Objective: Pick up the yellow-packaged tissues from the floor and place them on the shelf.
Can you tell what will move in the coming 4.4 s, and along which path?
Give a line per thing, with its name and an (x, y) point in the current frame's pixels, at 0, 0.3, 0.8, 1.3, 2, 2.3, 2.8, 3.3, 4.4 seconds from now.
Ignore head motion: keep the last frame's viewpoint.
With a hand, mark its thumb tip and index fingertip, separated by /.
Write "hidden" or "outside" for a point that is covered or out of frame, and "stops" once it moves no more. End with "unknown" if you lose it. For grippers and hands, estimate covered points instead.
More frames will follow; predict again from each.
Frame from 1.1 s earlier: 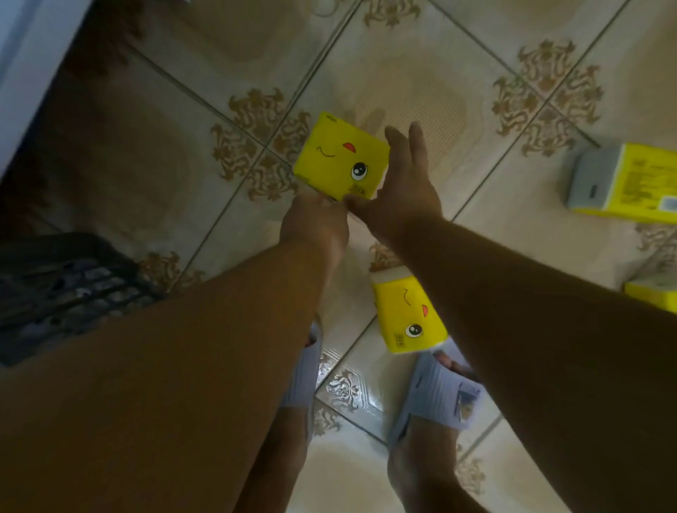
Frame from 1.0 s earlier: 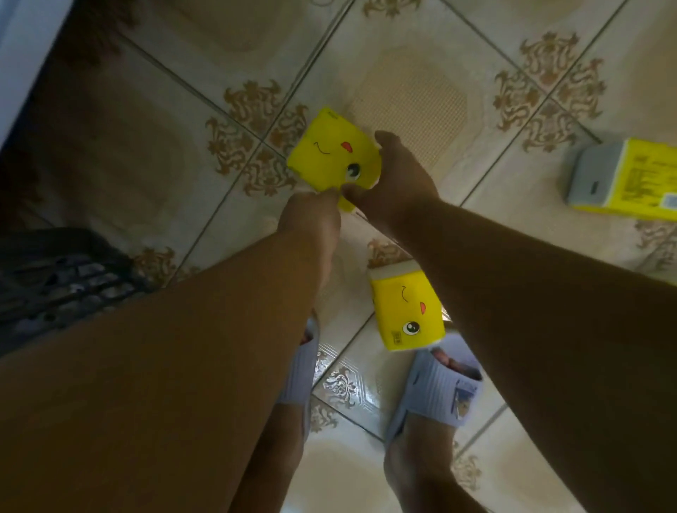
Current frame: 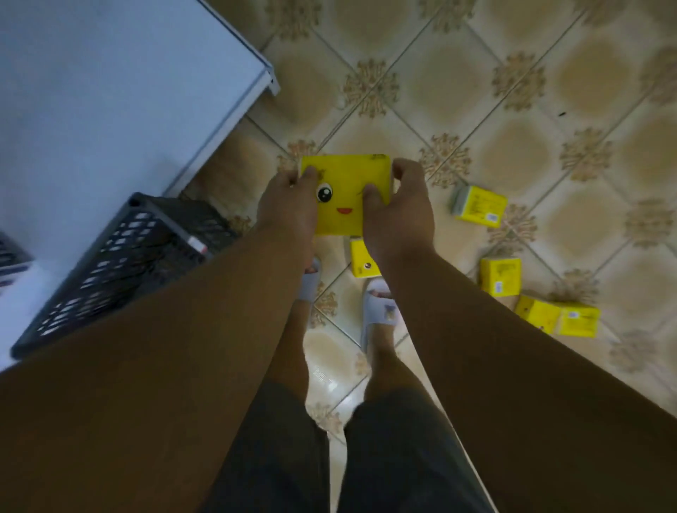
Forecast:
yellow tissue pack with winking face: (345, 194) (378, 78) hidden hidden hidden hidden hidden hidden hidden
left hand: (312, 166)/(317, 175) outside unknown
right hand: (371, 183)/(390, 164) outside unknown

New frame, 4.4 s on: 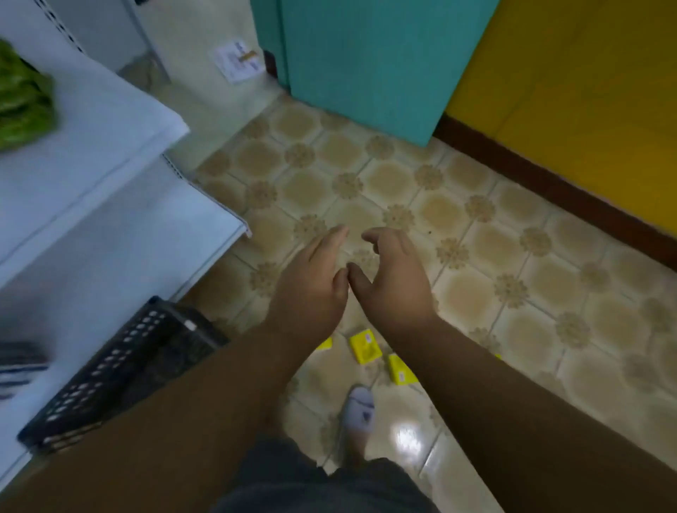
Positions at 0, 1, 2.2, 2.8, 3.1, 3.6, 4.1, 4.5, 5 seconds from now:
yellow tissue pack with winking face: (324, 344) (319, 333) (280, 181) hidden hidden hidden hidden hidden hidden
left hand: (340, 267)/(341, 224) (314, 325)/(309, 315) (217, 182)/(242, 173) unknown
right hand: (352, 268)/(362, 237) (316, 339)/(328, 342) (302, 140)/(331, 149) unknown

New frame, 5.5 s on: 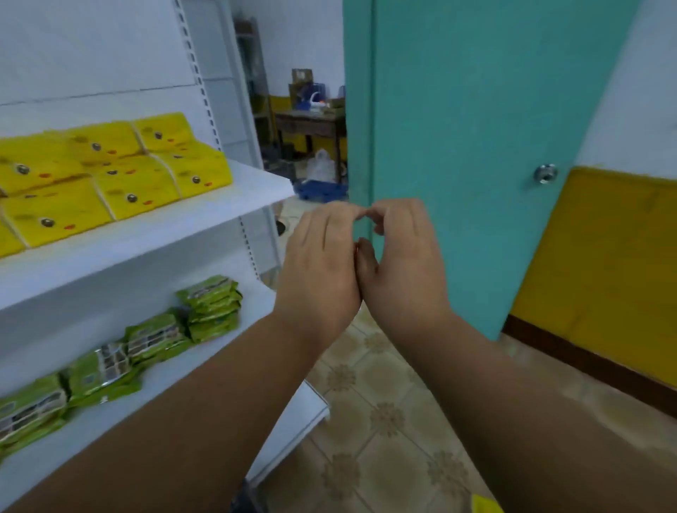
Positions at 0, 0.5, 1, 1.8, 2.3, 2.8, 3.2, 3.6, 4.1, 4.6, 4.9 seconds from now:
yellow tissue pack with winking face: outside outside outside outside outside (581, 461) (485, 374) (347, 248) (216, 156) (181, 124) (164, 129)
left hand: (348, 250)/(359, 216) outside outside outside outside (544, 452)/(534, 426) (446, 351)/(424, 337) (307, 254)/(315, 245) (126, 126)/(148, 139) (127, 75)/(122, 108) (157, 129)/(152, 140)
right hand: (368, 248)/(368, 219) outside outside outside outside (642, 458)/(651, 477) (524, 351)/(525, 341) (386, 220)/(404, 206) (236, 119)/(251, 129) (174, 122)/(196, 104) (163, 122)/(187, 100)

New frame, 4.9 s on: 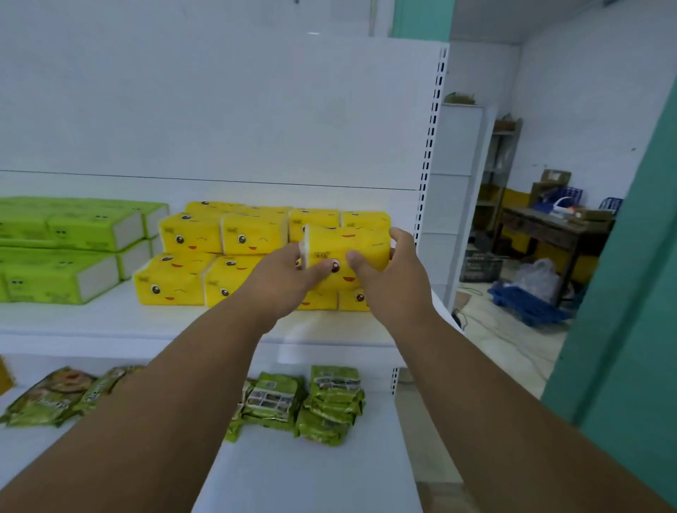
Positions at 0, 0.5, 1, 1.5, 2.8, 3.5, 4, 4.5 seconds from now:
yellow tissue pack with winking face: (347, 255) (317, 238) (309, 235) (305, 231) stops
left hand: (337, 256)/(330, 263) (303, 239)/(285, 222) (288, 236)/(280, 214) (285, 240)/(282, 209) unknown
right hand: (348, 249)/(390, 227) (329, 236)/(342, 222) (324, 234)/(333, 222) (316, 236)/(330, 210) unknown

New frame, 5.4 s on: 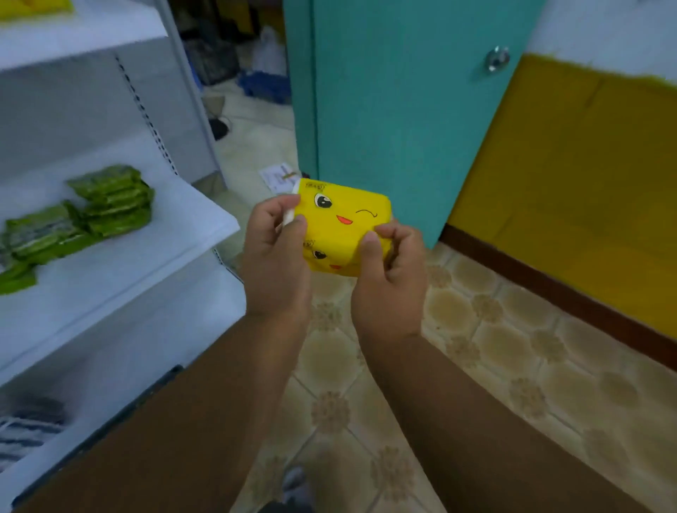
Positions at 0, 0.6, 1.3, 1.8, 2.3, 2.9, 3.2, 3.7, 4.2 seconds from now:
yellow tissue pack with winking face: (341, 226) outside outside outside outside outside outside hidden hidden
left hand: (300, 224)/(301, 201) outside outside outside outside outside outside (442, 167)/(452, 149) (458, 366)/(464, 353)
right hand: (373, 236)/(374, 233) outside outside outside outside outside outside (451, 163)/(461, 152) (465, 370)/(471, 358)

